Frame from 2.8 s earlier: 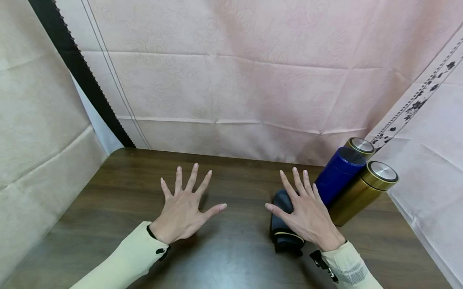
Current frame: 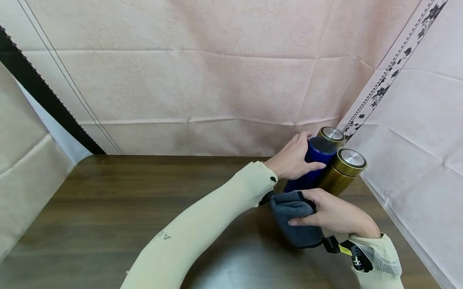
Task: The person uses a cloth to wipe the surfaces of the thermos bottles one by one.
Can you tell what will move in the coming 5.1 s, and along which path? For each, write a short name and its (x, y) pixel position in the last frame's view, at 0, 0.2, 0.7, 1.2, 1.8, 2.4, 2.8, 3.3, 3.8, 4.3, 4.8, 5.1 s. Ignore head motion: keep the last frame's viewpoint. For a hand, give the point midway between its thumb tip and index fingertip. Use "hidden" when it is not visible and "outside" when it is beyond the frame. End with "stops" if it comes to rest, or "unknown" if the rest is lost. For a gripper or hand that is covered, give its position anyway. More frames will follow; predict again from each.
folded gray cloth with black and yellow trim: (296, 220) (296, 220) (295, 221) (293, 222) (296, 213) (296, 197) (291, 197) (288, 194) (288, 198) (283, 193) (262, 160) (245, 159)
blue thermos bottle: (310, 167) (310, 167) (310, 168) (298, 165) (263, 175) (228, 178) (223, 181) (222, 183) stops
left hand: (316, 147) (316, 148) (318, 151) (308, 149) (271, 156) (233, 160) (226, 163) (224, 165) (223, 168) (223, 169) stops
right hand: (287, 217) (287, 218) (287, 218) (284, 211) (288, 197) (290, 175) (281, 177) (281, 173) (278, 177) (271, 174) (255, 155) (242, 152)

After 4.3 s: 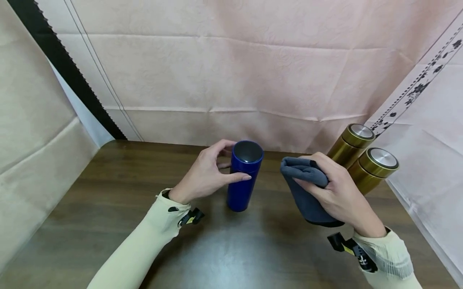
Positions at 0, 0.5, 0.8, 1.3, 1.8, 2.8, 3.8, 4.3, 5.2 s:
folded gray cloth with black and yellow trim: (307, 191) (289, 156) (271, 153) (257, 157) (246, 149) (269, 148) (257, 161) (249, 149) (270, 150)
right hand: (294, 171) (280, 150) (267, 146) (257, 148) (244, 143) (267, 143) (258, 153) (248, 144) (270, 146)

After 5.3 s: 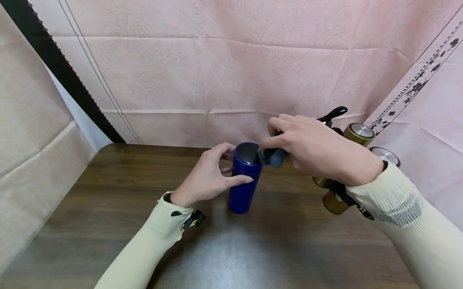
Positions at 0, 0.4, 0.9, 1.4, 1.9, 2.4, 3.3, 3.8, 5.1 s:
folded gray cloth with black and yellow trim: (274, 156) (266, 165) (246, 160) (250, 144) (264, 144) (274, 154) (256, 165) (244, 154) (271, 155)
right hand: (274, 150) (270, 158) (246, 154) (251, 142) (264, 142) (274, 150) (259, 156) (245, 145) (273, 149)

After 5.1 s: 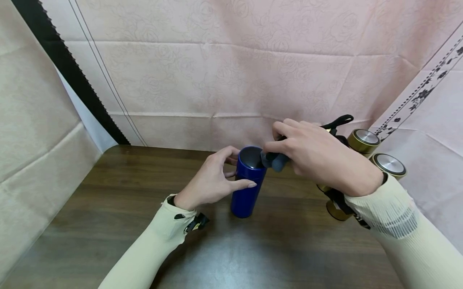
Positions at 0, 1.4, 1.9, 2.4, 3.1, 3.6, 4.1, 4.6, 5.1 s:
folded gray cloth with black and yellow trim: (276, 160) (253, 153) (269, 151) (278, 163) (295, 175) (295, 183) (291, 186) stops
blue thermos bottle: (248, 182) (248, 182) (249, 182) (248, 183) (249, 182) (249, 182) (248, 180) (242, 169) (240, 172)
right hand: (278, 154) (255, 149) (273, 145) (280, 156) (285, 154) (286, 160) (282, 162) (279, 162) (283, 161)

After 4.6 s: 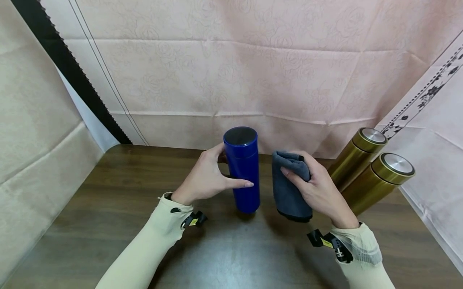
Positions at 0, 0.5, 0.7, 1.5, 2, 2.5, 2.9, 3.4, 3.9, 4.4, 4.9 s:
folded gray cloth with black and yellow trim: (291, 186) (292, 186) (290, 186) (289, 179) (278, 173) (270, 174) (267, 178) (257, 206) (257, 208) (272, 179) (261, 182)
left hand: (247, 166) (244, 169) (243, 170) (241, 169) (241, 151) (245, 152) stops
right hand: (282, 162) (286, 161) (283, 167) (286, 162) (276, 168) (265, 175) (260, 183) (257, 203) (257, 204) (265, 178) (254, 180)

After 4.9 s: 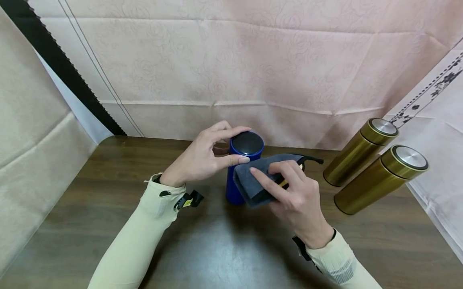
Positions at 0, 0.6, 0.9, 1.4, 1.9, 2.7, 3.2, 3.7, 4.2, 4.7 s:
folded gray cloth with black and yellow trim: (263, 178) (246, 206) (244, 210) (244, 209) (251, 186) (245, 192) (251, 205) (253, 208) (243, 188) (289, 180)
right hand: (256, 177) (244, 204) (245, 209) (245, 205) (244, 181) (224, 179) (224, 194) (228, 205) (241, 190) (284, 160)

